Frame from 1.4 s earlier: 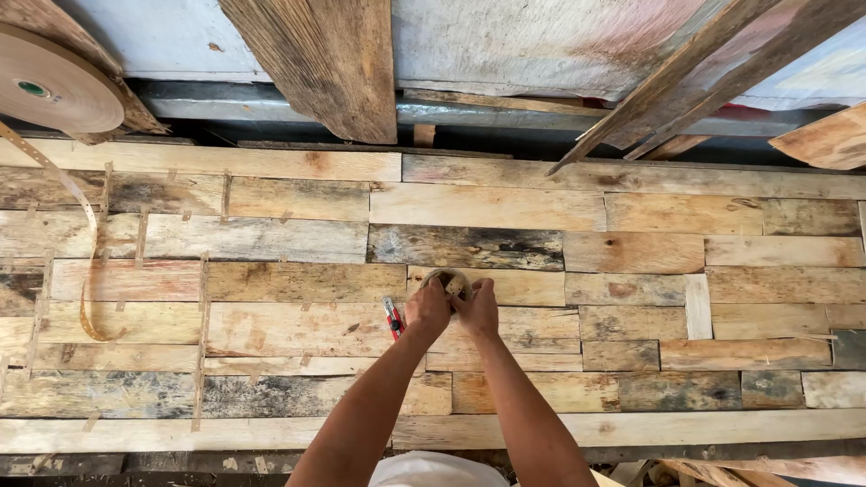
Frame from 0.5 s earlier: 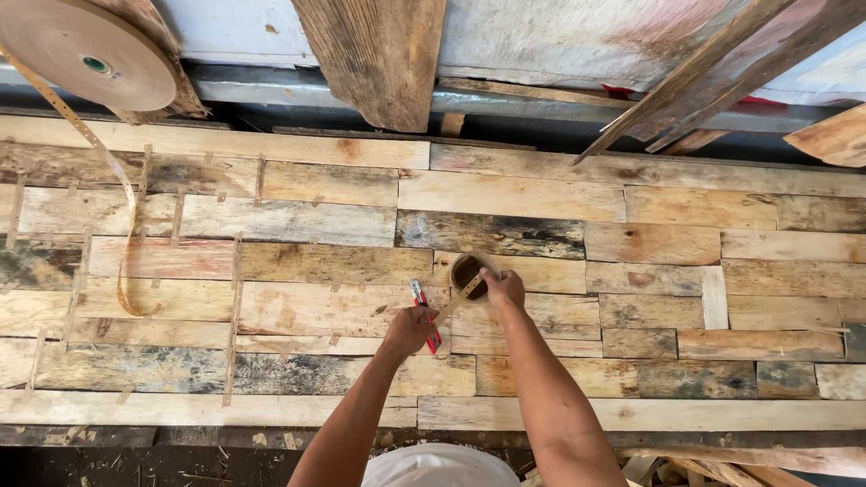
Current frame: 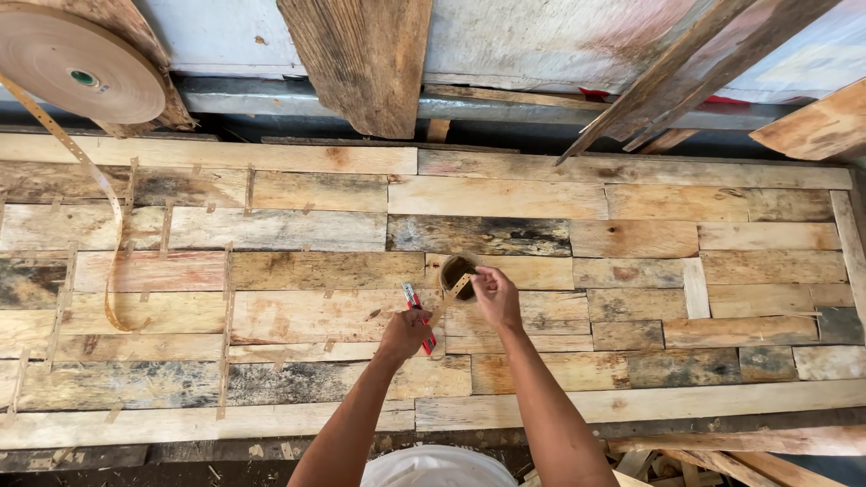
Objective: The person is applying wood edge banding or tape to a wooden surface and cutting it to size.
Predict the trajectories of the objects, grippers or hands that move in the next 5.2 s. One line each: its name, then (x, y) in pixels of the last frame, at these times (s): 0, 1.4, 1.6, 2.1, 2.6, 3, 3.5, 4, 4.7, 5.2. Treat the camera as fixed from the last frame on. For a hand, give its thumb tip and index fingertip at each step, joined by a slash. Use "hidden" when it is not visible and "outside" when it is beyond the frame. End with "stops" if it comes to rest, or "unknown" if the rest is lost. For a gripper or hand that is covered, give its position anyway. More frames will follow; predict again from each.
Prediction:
short strip of brown paper tape: (451, 296) (424, 230) (425, 221) (426, 223) (426, 214) (420, 191) stops
left hand: (429, 327)/(428, 317) (417, 239)/(407, 248) (408, 200)/(405, 189) (411, 187)/(408, 163) (412, 185)/(409, 163) (412, 187)/(409, 164) (412, 188)/(410, 165) (417, 186)/(419, 166) stops
right hand: (473, 278)/(475, 272) (428, 191)/(431, 192) (429, 188)/(431, 187) (430, 189)/(432, 188) (428, 180)/(430, 179) (419, 159)/(423, 160) (418, 157)/(423, 161) (418, 158)/(424, 161) (425, 153)/(432, 155) (421, 154)/(431, 157)

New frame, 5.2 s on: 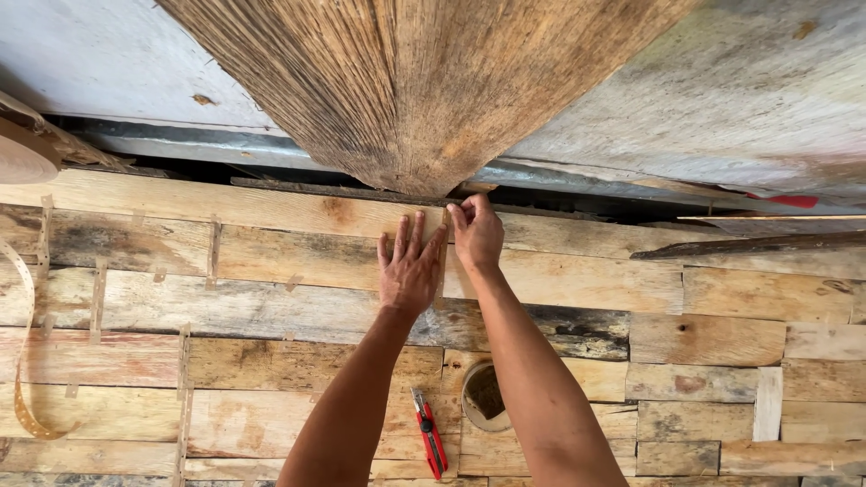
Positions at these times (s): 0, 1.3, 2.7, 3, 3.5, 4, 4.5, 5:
right hand: (449, 205)/(462, 211) (473, 243)/(455, 203) (447, 212)/(468, 231) (449, 211)/(469, 227) (446, 229)/(470, 228) (443, 249)/(468, 225) (444, 250)/(468, 226) (446, 231)/(468, 232)

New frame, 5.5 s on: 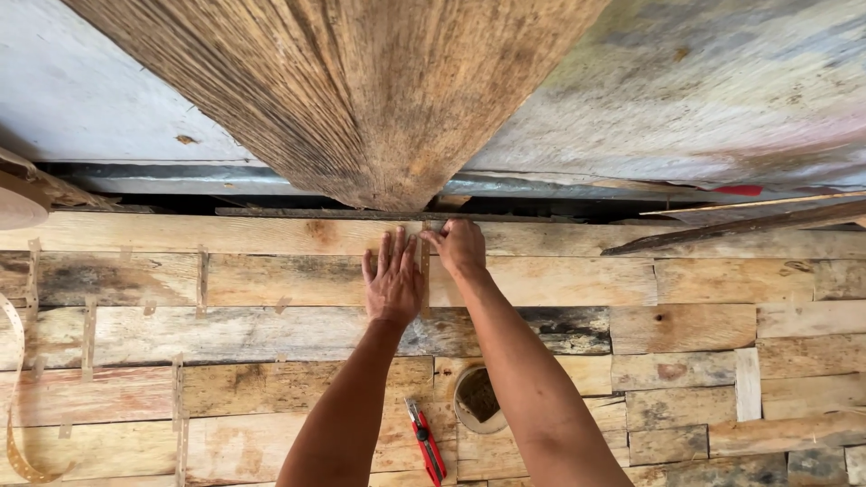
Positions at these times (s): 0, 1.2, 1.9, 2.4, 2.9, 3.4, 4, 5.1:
left hand: (415, 267)/(410, 235) (414, 265)/(410, 232) (398, 262)/(398, 235) (423, 309)/(421, 320) (426, 304)/(431, 316) (435, 305)/(430, 313) (439, 303)/(434, 311) (437, 314)/(431, 306)
right hand: (420, 233)/(443, 246) (422, 225)/(443, 248) (417, 263)/(442, 239) (419, 263)/(444, 238) (417, 265)/(441, 238) (408, 265)/(440, 223) (411, 263)/(443, 221) (421, 242)/(443, 235)

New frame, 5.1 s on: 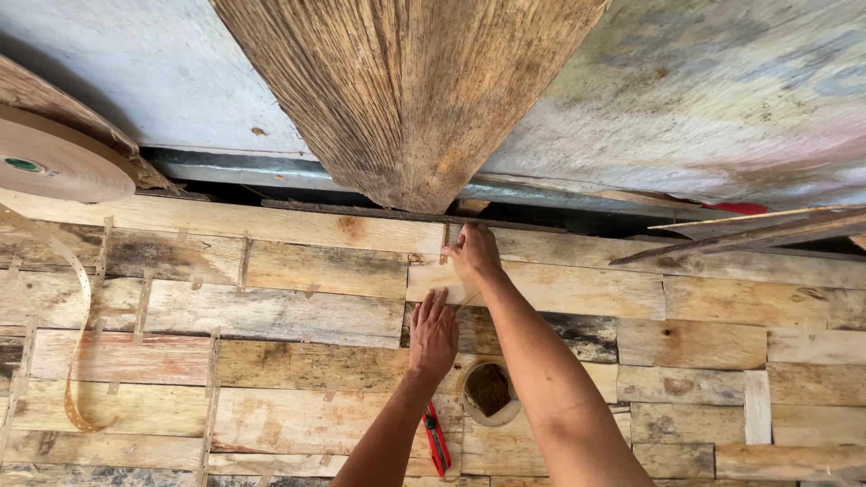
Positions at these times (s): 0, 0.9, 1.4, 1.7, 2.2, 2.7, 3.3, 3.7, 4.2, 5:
short strip of brown paper tape: (452, 276) (440, 258) (433, 247) (435, 250) (434, 248) (428, 245) (428, 246) stops
left hand: (453, 318)/(447, 312) (431, 315)/(433, 321) (429, 263)/(429, 263) (425, 264)/(427, 258) (421, 262)/(424, 258) (420, 262)/(416, 239) (420, 263)/(417, 240) (419, 265)/(420, 250) (419, 266)/(420, 247) (418, 268)/(420, 258)
right hand: (441, 251)/(462, 245) (449, 266)/(449, 227) (449, 267)/(449, 230) (452, 265)/(447, 233) (448, 261)/(447, 224) (457, 264)/(445, 226) (453, 261)/(445, 223) (460, 263)/(447, 222) (459, 264)/(447, 223) (465, 279)/(440, 245)

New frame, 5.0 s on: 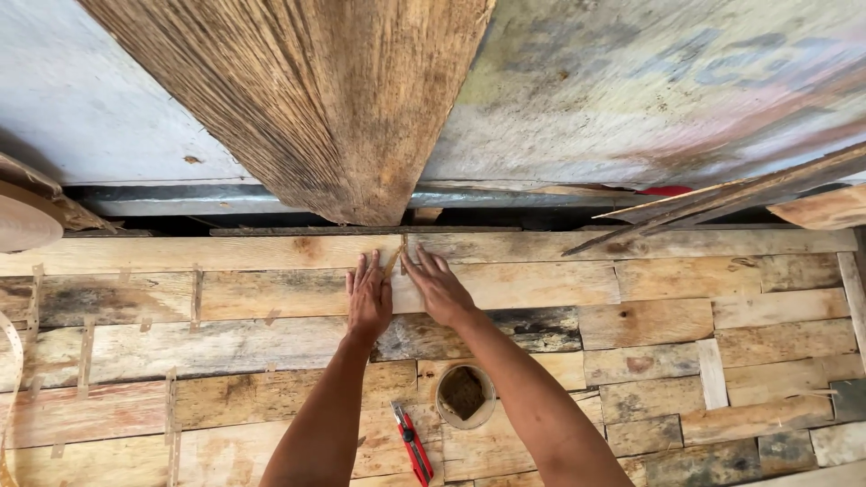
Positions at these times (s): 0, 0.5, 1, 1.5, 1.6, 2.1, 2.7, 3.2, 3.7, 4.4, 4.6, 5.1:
short strip of brown paper tape: (392, 261) (344, 251) (371, 312) (443, 364) (458, 370) (477, 391) (480, 393) (478, 389) (479, 387) (478, 386) (477, 384) (475, 379)
left hand: (384, 277)/(385, 267) (356, 271)/(367, 264) (372, 335)/(375, 338) (427, 383)/(429, 379) (438, 392)/(442, 390) (457, 404)/(453, 397) (450, 401)/(446, 380) (450, 401)/(448, 384) (454, 406)/(450, 382) (454, 405)/(450, 379) (456, 394)/(452, 376) (462, 389)/(445, 375)
right hand: (432, 284)/(404, 252) (434, 283)/(404, 256) (425, 287)/(414, 250) (439, 381)/(438, 382) (450, 387)/(451, 390) (474, 398)/(474, 401) (471, 392)/(488, 380) (467, 386)/(483, 377) (462, 387)/(485, 374) (459, 388)/(484, 374) (460, 386)/(483, 373) (464, 380)/(485, 375)

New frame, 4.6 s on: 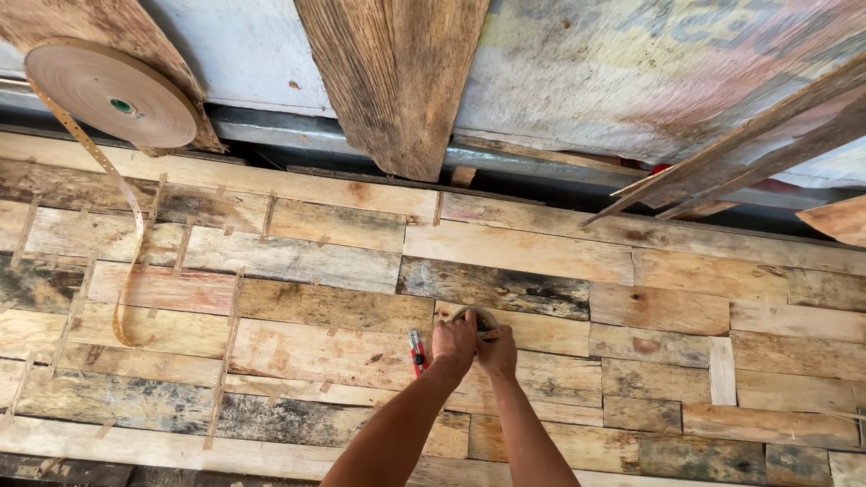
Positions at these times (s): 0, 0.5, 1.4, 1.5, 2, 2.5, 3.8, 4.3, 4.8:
short strip of brown paper tape: (486, 334) (485, 329) (457, 335) (456, 335) (457, 325) (459, 321) (429, 244) stops
left hand: (466, 337)/(465, 321) (472, 332)/(459, 319) (439, 352)/(440, 340) (438, 353)/(439, 341) (436, 349)/(439, 340) (439, 344)/(441, 335) (414, 242)/(421, 223) (407, 246)/(431, 227) (408, 250)/(432, 231)
right hand: (470, 335)/(493, 330) (475, 330)/(494, 331) (491, 330)/(505, 329) (497, 325)/(509, 323) (470, 321)/(471, 325) (474, 314)/(473, 318) (439, 227)/(438, 228) (436, 218)/(438, 219) (433, 216)/(438, 216)

